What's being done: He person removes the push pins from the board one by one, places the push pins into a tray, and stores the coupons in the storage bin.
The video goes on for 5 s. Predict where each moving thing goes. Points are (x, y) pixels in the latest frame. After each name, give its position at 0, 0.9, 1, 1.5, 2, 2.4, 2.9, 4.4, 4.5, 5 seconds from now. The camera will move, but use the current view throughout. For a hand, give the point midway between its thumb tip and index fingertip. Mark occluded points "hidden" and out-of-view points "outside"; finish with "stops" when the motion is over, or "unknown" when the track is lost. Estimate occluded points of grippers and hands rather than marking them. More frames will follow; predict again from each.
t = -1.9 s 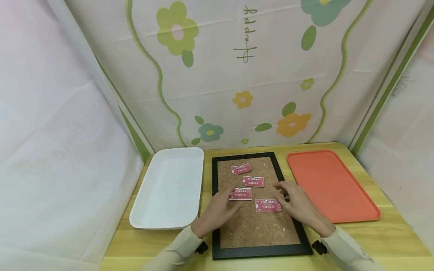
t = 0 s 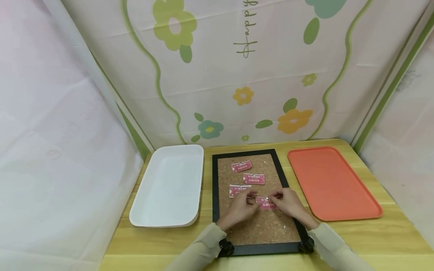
pink coupon: (266, 203) (267, 203) (267, 204) (267, 204) (267, 204) (265, 204) (265, 205) (263, 197) (261, 195) (244, 183)
small metal push pin: (267, 198) (267, 197) (267, 197) (266, 197) (266, 197) (266, 196) (266, 197) (270, 192) (272, 189) (280, 181)
left hand: (260, 199) (263, 200) (263, 200) (263, 202) (263, 203) (263, 203) (262, 203) (257, 194) (254, 192) (237, 180)
right hand: (271, 200) (269, 201) (270, 201) (270, 201) (270, 201) (268, 201) (268, 201) (271, 194) (273, 192) (282, 184)

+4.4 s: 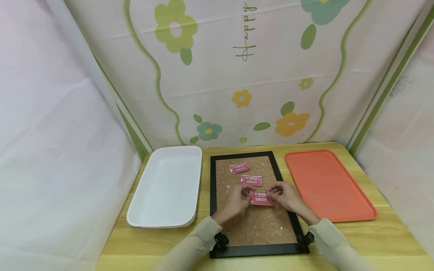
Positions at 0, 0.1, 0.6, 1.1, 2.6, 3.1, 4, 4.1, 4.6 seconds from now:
pink coupon: (260, 198) (259, 196) (241, 183) (222, 172) (182, 164) (178, 166) (173, 169) stops
small metal push pin: (267, 193) (269, 190) (277, 182) (287, 179) (319, 183) (326, 189) (329, 190) (330, 190) (334, 192)
left hand: (255, 195) (252, 193) (235, 181) (214, 169) (174, 165) (170, 168) (164, 173) stops
right hand: (269, 195) (270, 193) (279, 185) (289, 181) (322, 184) (330, 191) (335, 192) stops

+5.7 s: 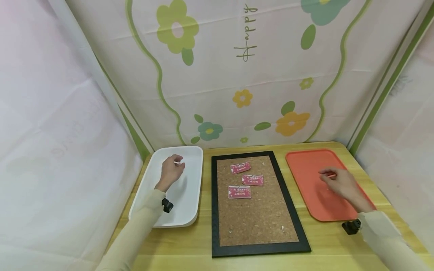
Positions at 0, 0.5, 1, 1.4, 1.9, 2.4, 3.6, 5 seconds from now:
left hand: (182, 162) (197, 160) (209, 164) (219, 169) (227, 174) (232, 180) (234, 188) (237, 189)
right hand: (321, 175) (307, 172) (295, 172) (287, 174) (274, 180) (261, 182) (246, 187) (241, 190)

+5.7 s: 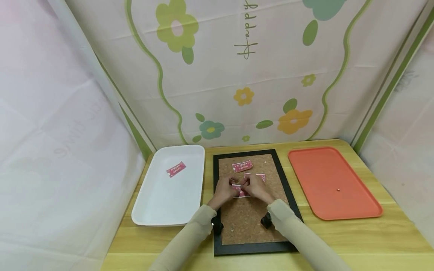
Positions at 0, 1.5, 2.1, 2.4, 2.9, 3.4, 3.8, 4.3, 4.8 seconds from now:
pink coupon: (240, 191) (239, 190) (240, 191) (241, 188) (233, 179) (216, 172) (208, 169) (196, 165) (188, 166)
small metal push pin: (241, 186) (241, 185) (243, 186) (247, 182) (260, 177) (273, 175) (281, 172) (296, 173) (307, 177)
left hand: (239, 188) (238, 188) (238, 188) (236, 185) (228, 175) (210, 169) (202, 167) (188, 164) (180, 165)
right hand: (243, 188) (242, 189) (243, 189) (247, 187) (261, 180) (273, 176) (283, 174) (297, 175) (309, 178)

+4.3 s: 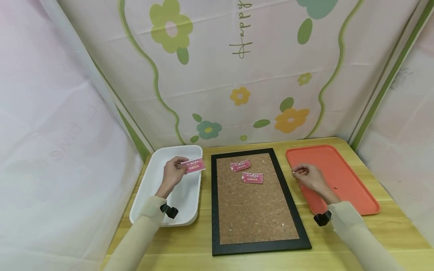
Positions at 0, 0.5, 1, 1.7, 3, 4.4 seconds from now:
pink coupon: (193, 166) (185, 167) (183, 171) (178, 174) stops
small metal push pin: (293, 172) (304, 175) (311, 178) (316, 182) (319, 183) hidden
left hand: (186, 165) (178, 166) (176, 170) (169, 174) (167, 174) (203, 156)
right hand: (294, 174) (306, 177) (314, 181) (319, 185) (321, 181) (287, 167)

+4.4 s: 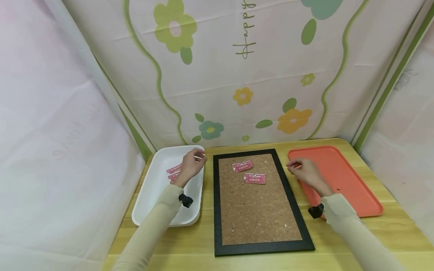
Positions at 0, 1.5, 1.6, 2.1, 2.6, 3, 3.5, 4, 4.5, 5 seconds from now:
left hand: (205, 156) (238, 169) (239, 170) (244, 173) (245, 175) (246, 177) stops
right hand: (290, 168) (263, 175) (262, 176) (259, 178) stops

